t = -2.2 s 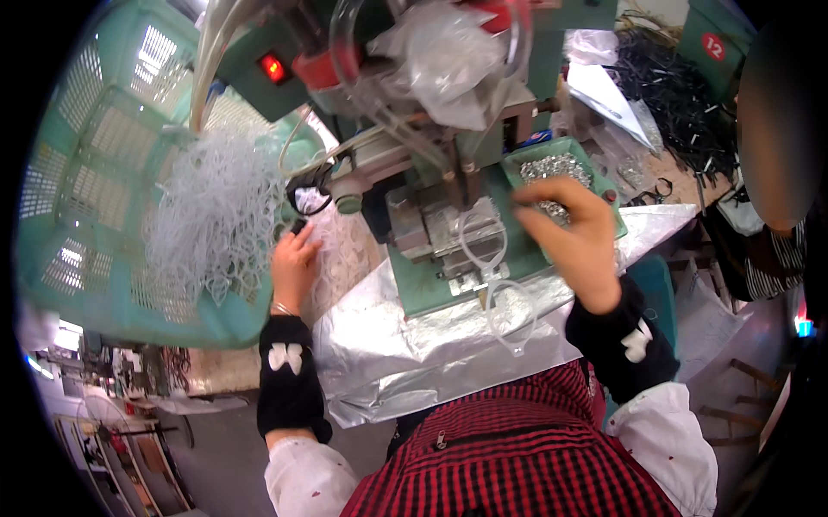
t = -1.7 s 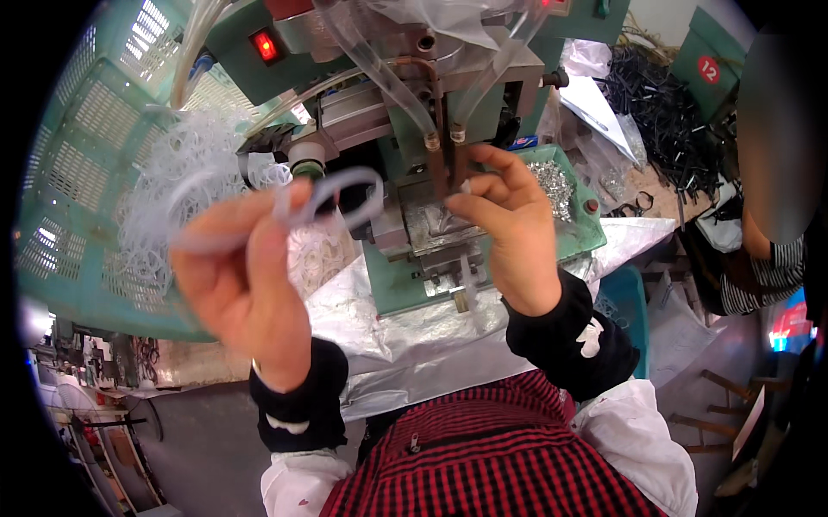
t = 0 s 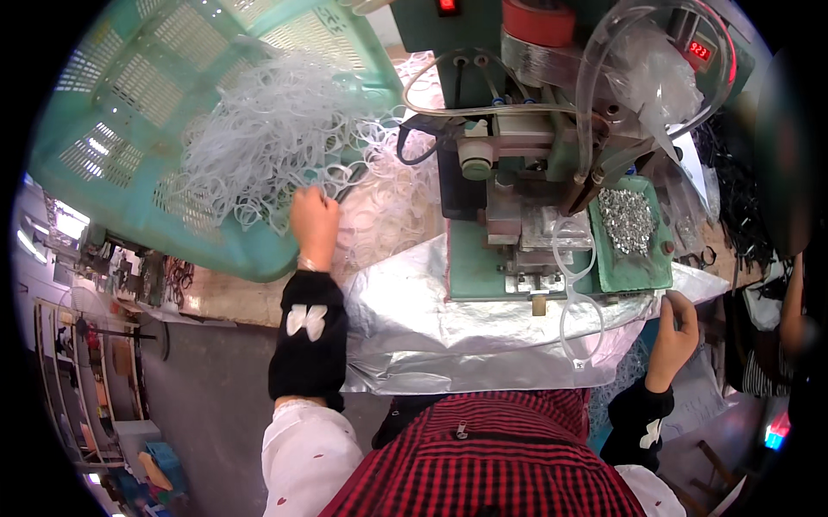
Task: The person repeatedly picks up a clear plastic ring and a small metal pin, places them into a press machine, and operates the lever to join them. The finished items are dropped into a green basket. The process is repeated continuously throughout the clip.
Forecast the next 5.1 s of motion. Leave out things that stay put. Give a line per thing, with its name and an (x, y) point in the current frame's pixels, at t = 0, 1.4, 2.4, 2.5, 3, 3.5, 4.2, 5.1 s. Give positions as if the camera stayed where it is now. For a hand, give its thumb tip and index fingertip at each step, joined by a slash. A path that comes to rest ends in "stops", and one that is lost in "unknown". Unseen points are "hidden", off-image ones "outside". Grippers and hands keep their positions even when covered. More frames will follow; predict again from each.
clear plastic eyeglass frame: (331, 184) (570, 289) (497, 269) (497, 269) (497, 269) hidden hidden hidden
clear plastic eyeglass frame: hidden hidden hidden hidden hidden (333, 169) (580, 290) (571, 285)
left hand: (330, 199)/(323, 200) (559, 300)/(561, 304) (332, 188)/(326, 173) (327, 195)/(322, 182) (331, 197)/(329, 196) (319, 155)/(329, 137) (557, 293)/(585, 292) (341, 202)/(336, 210)
right hand: (666, 305)/(671, 296) (628, 267)/(643, 251) (610, 222)/(613, 212) (622, 255)/(627, 246) (556, 211)/(567, 185) (538, 237)/(576, 181) (637, 260)/(643, 253) (629, 244)/(631, 232)

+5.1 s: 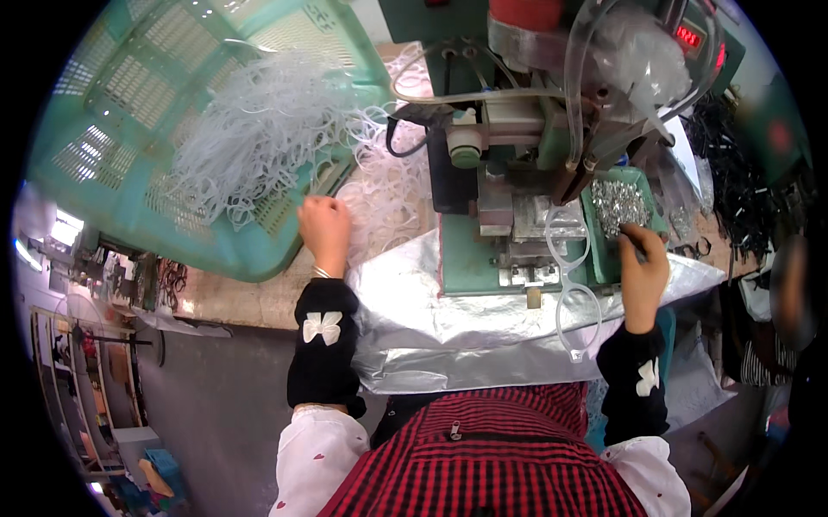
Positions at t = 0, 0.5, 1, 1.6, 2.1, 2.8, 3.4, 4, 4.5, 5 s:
clear plastic eyeglass frame: hidden hidden (397, 195) (579, 288) (575, 280) (575, 280) (575, 280) hidden hidden hidden
clear plastic eyeglass frame: hidden hidden hidden hidden hidden hidden (399, 225) (561, 305) (572, 274) (574, 285)
left hand: (338, 198)/(333, 206) (360, 189)/(350, 197) (371, 198)/(368, 179) (557, 291)/(569, 292) (425, 298)/(416, 281) (384, 234)/(363, 223) (384, 207)/(406, 210) (560, 282)/(573, 324) (564, 248)/(588, 286) (489, 373)/(492, 345)
right hand: (628, 240)/(630, 228) (630, 234)/(634, 218) (572, 204)/(587, 164) (653, 246)/(660, 230) (639, 263)/(641, 258) (634, 253)/(637, 248) (579, 206)/(592, 175) (628, 238)/(629, 222) (623, 257)/(628, 250) (630, 250)/(633, 248)

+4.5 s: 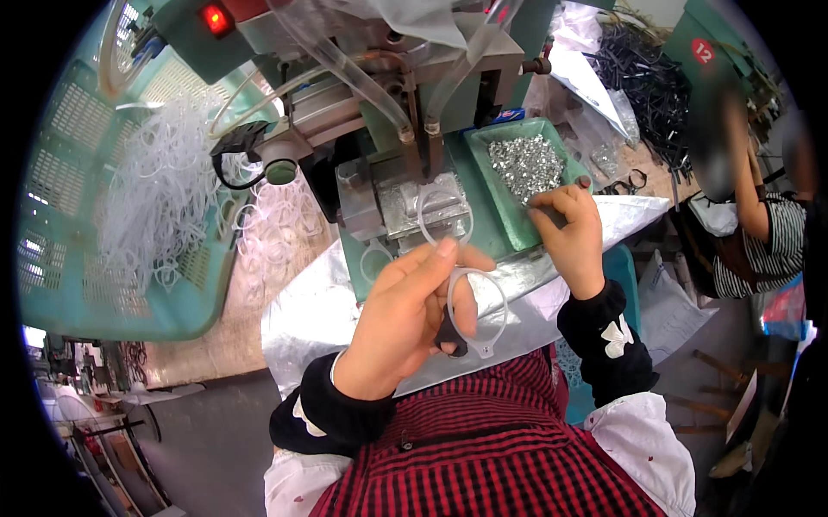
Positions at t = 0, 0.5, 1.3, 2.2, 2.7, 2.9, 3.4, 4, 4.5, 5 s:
clear plastic eyeglass frame: hidden hidden (225, 259) (244, 175) (462, 269) (460, 278) (455, 267) (455, 267) (455, 267) hidden
clear plastic eyeglass frame: hidden hidden hidden hidden hidden hidden hidden hidden (286, 260) (409, 280)
left hand: (441, 234)/(486, 265) (425, 375)/(418, 346) (224, 255)/(228, 265) (216, 175)/(210, 157) (450, 284)/(456, 282) (456, 294)/(461, 283) (211, 268)/(200, 254) (261, 258)/(258, 260) (277, 257)/(277, 253) (404, 292)/(409, 284)
right hand: (538, 214)/(541, 205) (544, 204)/(546, 202) (581, 217)/(582, 206) (445, 196)/(457, 127) (563, 210)/(568, 200) (540, 207)/(545, 203) (550, 180)/(549, 167) (575, 239)/(576, 226) (453, 188)/(471, 133) (482, 193)/(493, 125)

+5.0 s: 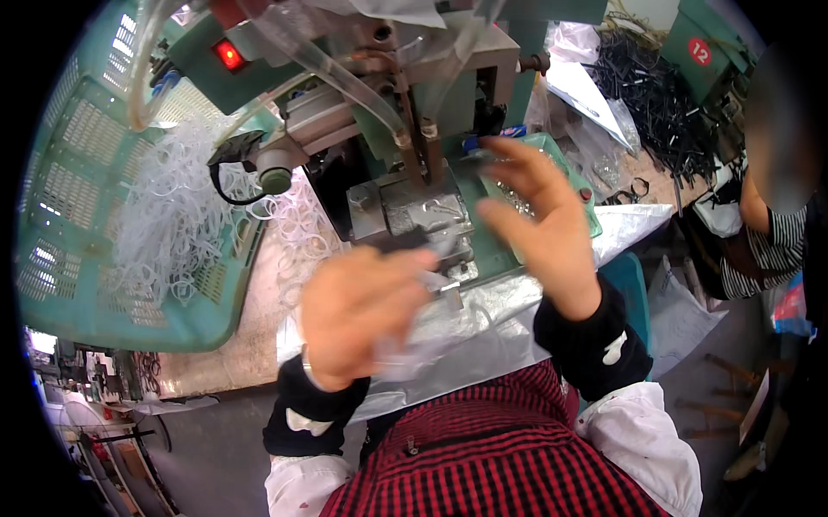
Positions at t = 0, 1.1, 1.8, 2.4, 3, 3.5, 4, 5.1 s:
clear plastic eyeglass frame: (417, 291) (458, 277) (458, 277) hidden hidden hidden hidden hidden
clear plastic eyeglass frame: hidden hidden (285, 247) (271, 193) (282, 212) (465, 276) stops
left hand: (413, 303)/(416, 295) (305, 270)/(297, 269) (283, 255)/(284, 249) (234, 210)/(227, 190) (267, 233)/(244, 204) (458, 296)/(461, 295) (277, 275)/(262, 257) (243, 254)/(246, 240)
right hand: (484, 209)/(493, 143) (527, 191)/(523, 181) (456, 190)/(464, 145) (441, 201)/(450, 151) (457, 243)/(459, 160) (560, 225)/(568, 205) (554, 189)/(552, 181) (455, 198)/(465, 157)

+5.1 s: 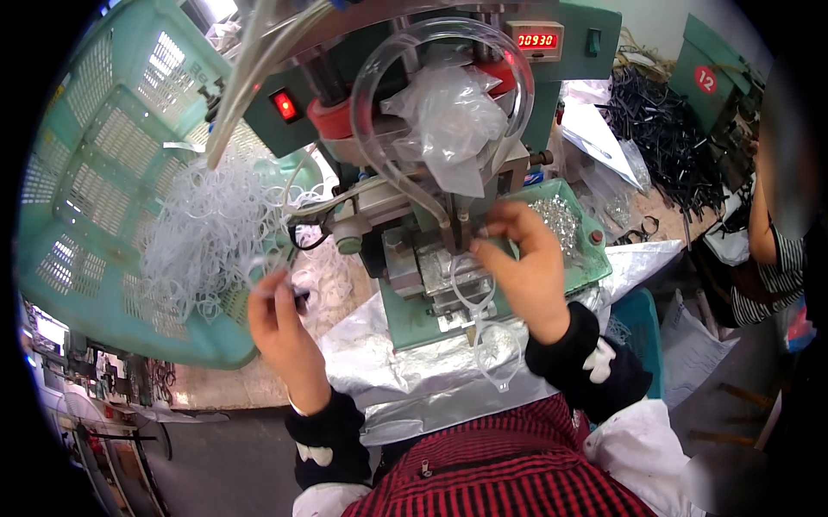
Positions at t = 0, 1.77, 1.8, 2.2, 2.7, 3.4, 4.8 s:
clear plastic eyeglass frame: (279, 277) (483, 316) (483, 316) (483, 316) (483, 316) hidden hidden
clear plastic eyeglass frame: hidden hidden hidden (266, 306) (331, 298) (489, 317) (490, 318)
left hand: (278, 287)/(281, 274) (320, 324)/(318, 315) (318, 320)/(317, 312) (258, 304)/(259, 305) (326, 298)/(325, 294) (476, 331)/(484, 329) (268, 289)/(272, 284)
right hand: (476, 245)/(485, 208) (548, 238)/(547, 227) (540, 236)/(539, 224) (596, 286)/(598, 274) (477, 246)/(487, 202) (584, 217)/(592, 190) (575, 288)/(572, 274)

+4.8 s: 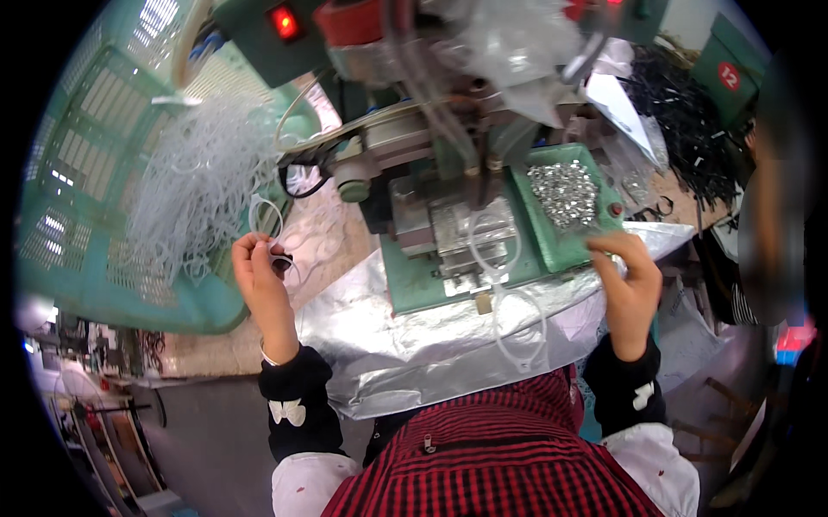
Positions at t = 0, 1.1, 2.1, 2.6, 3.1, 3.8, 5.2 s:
clear plastic eyeglass frame: (273, 242) (505, 285) (498, 283) (498, 283) (498, 283) hidden hidden
clear plastic eyeglass frame: hidden hidden hidden (275, 219) (297, 241) (501, 280) (492, 282)
left hand: (259, 243)/(263, 238) (486, 304)/(495, 303) (333, 198)/(318, 204) (265, 223)/(271, 223) (291, 248)/(288, 241) (491, 297)/(497, 297) (286, 230)/(288, 229)
right hand: (596, 260)/(594, 244) (581, 189)/(592, 153) (561, 197)/(565, 190) (568, 236)/(564, 221) (497, 204)/(516, 150) (595, 223)/(598, 207) (532, 209)/(532, 181)

